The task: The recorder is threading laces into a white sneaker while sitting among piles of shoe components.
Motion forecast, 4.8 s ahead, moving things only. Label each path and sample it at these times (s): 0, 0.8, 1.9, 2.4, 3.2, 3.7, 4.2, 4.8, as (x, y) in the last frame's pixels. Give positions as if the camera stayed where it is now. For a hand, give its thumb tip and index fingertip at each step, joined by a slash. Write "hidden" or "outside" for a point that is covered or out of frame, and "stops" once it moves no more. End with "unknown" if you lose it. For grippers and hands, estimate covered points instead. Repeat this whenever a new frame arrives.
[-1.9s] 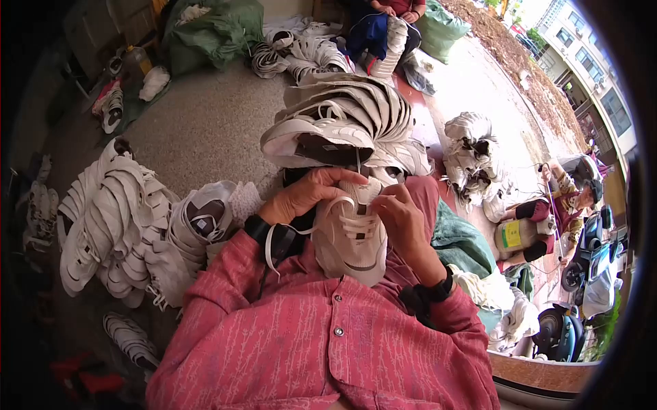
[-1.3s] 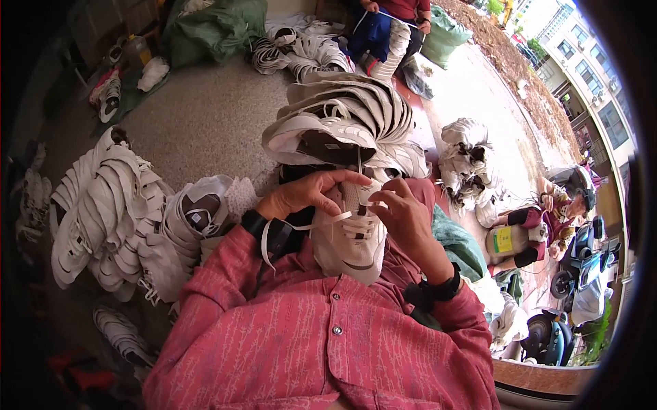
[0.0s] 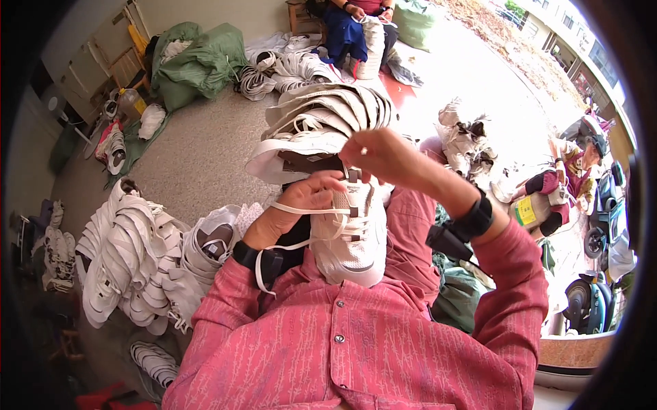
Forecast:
white shoelace: (334, 214) (359, 223) (330, 227) (345, 226) (346, 229) (353, 228) (347, 232) (345, 231)
left hand: (334, 197)/(343, 196) (332, 248)/(333, 259) (195, 263)/(201, 258) (343, 211)/(341, 208) (341, 213)/(339, 212) (349, 213)/(344, 213) (347, 216)/(352, 203) (349, 223)/(383, 188)
right hand: (354, 157)/(348, 161) (518, 259)/(503, 275) (356, 223)/(359, 229) (359, 234)/(349, 233) (356, 237)/(345, 230) (350, 241)/(339, 239) (349, 248)/(337, 241) (359, 253)/(347, 246)

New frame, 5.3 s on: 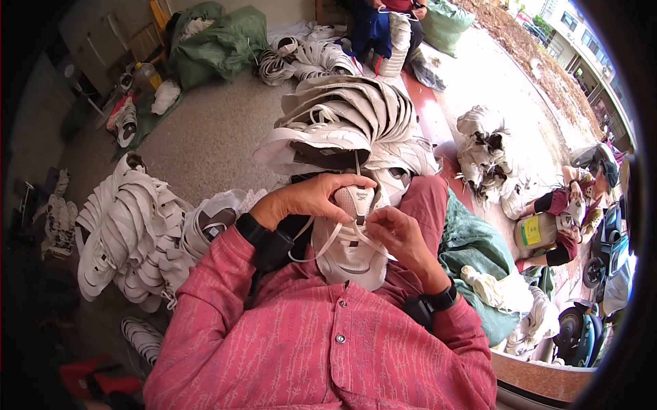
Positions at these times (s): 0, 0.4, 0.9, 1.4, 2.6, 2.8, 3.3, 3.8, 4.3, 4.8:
white shoelace: (351, 230) (352, 230) (371, 217) (390, 218) (362, 223) (362, 223) (369, 219) (371, 215) (385, 212) (359, 211)
left hand: (349, 222)/(375, 186) (351, 220)/(373, 190) (361, 203)/(376, 184) (361, 203)/(376, 187) (361, 184)/(367, 172) (363, 187)/(366, 180) (356, 193)/(370, 175) (351, 198)/(364, 173) (342, 210)/(338, 207) (195, 188)/(206, 195)
right hand: (371, 227)/(370, 221) (368, 222)/(366, 220) (465, 186)/(462, 186) (521, 201)/(521, 207) (364, 184)/(369, 179) (393, 184)/(395, 198) (394, 205)/(391, 214) (406, 200)/(399, 211) (409, 204)/(402, 210) (482, 219)/(476, 218)

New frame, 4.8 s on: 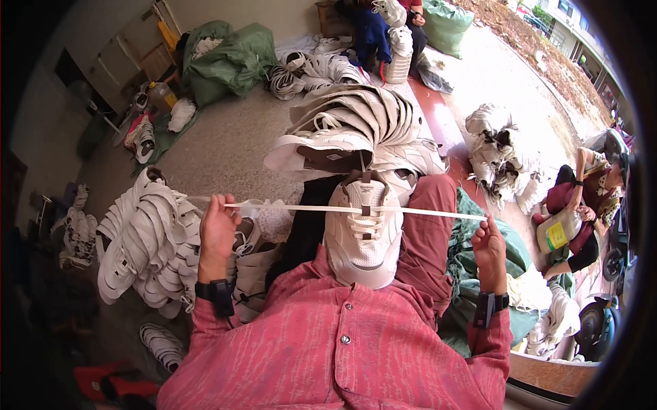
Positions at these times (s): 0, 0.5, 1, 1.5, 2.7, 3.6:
left hand: (212, 196)/(222, 202) (206, 206)/(214, 205) (199, 208)/(207, 203) (223, 211)/(223, 207) (294, 148)/(301, 113) (379, 187)/(392, 174)
right hand: (493, 215)/(487, 215) (493, 232)/(486, 228) (489, 226)/(489, 223) (493, 213)/(487, 212) (476, 202)/(490, 193) (443, 192)/(445, 180)

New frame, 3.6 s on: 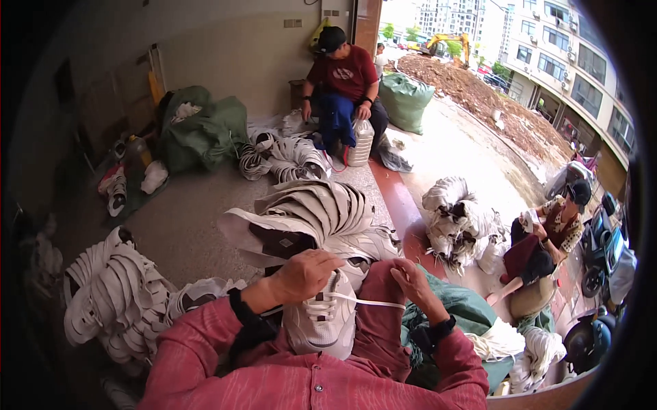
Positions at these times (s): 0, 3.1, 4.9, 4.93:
left hand: (330, 274)/(342, 263) (336, 292)/(343, 281) (323, 288)/(324, 278) (323, 289)/(323, 278)
right hand: (393, 273)/(395, 261) (343, 294)/(340, 282) (330, 281)/(325, 277) (330, 282)/(325, 277)

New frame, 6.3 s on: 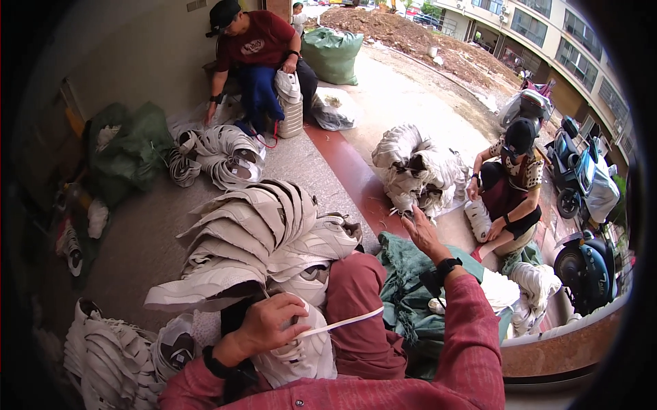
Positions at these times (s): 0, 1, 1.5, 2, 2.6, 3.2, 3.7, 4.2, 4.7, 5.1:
right hand: (403, 220)/(415, 205) (422, 207)/(404, 194) unknown

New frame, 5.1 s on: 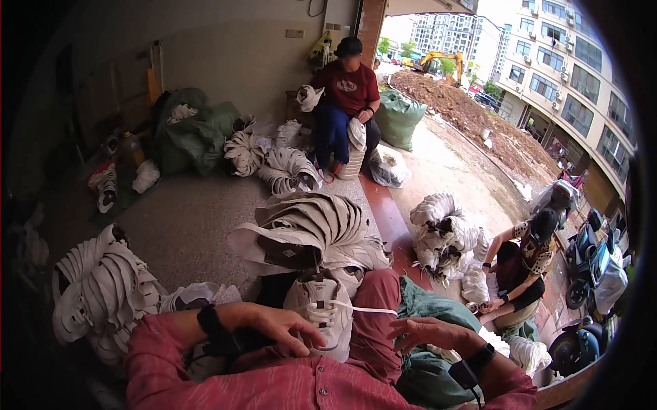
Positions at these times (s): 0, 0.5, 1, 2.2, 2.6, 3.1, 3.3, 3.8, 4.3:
left hand: (306, 354)/(322, 346) (312, 358)/(327, 347) (324, 365)/(341, 356) (340, 356)/(355, 350) (339, 350)/(355, 347) (337, 350)/(352, 348) stops
right hand: (412, 321)/(392, 326) (492, 243)/(472, 243) (478, 312)/(434, 279) (408, 311)/(418, 252) (423, 265)/(435, 219) (421, 246)/(437, 217) (426, 247)/(442, 220) (423, 260)/(439, 231) (400, 287)/(412, 248)

